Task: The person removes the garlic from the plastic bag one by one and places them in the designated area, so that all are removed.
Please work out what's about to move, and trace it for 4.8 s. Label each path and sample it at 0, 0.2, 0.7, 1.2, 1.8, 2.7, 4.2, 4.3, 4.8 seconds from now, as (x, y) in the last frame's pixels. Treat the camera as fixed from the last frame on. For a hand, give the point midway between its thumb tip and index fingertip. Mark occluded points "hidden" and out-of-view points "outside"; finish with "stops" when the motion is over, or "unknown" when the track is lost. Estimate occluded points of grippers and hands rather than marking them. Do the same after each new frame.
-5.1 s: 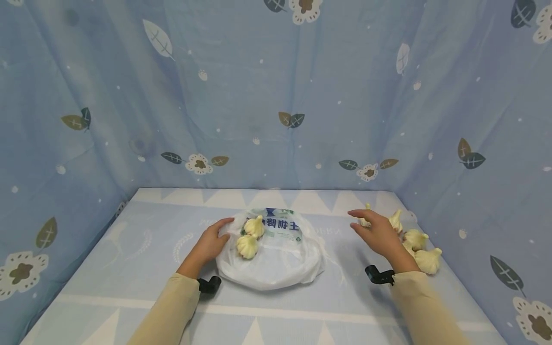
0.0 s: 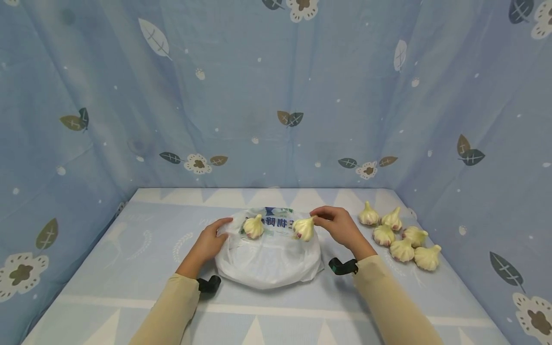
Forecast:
white garlic bulb: (303, 229) (308, 228) (321, 220) (336, 220) (352, 220) (364, 226) hidden hidden (363, 226)
right hand: (309, 217) (314, 216) (328, 210) (342, 209) (357, 210) (365, 217) (341, 207) (336, 206) (311, 205)

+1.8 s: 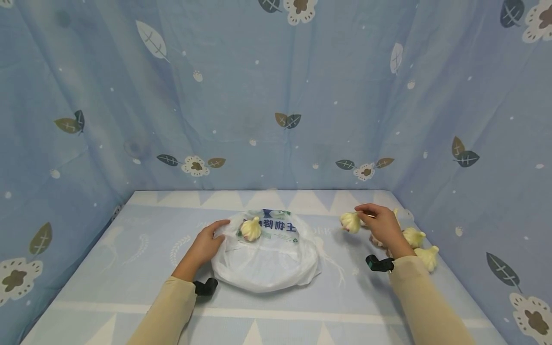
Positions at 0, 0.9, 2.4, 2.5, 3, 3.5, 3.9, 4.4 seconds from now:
white garlic bulb: (350, 221) (362, 227) hidden hidden (362, 227) stops
right hand: (355, 212) (363, 218) (339, 208) (334, 208) (309, 206) (286, 209) (272, 211) (256, 216)

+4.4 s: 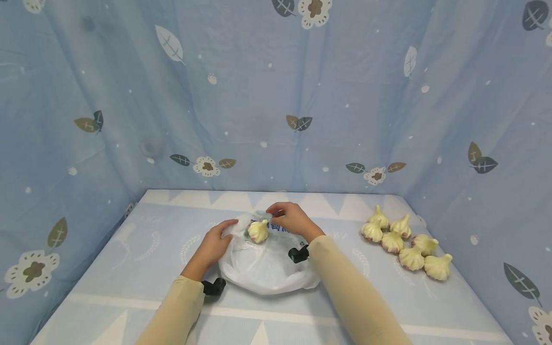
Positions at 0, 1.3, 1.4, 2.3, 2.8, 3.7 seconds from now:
white garlic bulb: (258, 231) (271, 230) (272, 230) (300, 228) (326, 228) (365, 238)
right hand: (266, 218) (270, 220) (273, 219) (304, 216) (331, 217) (372, 227)

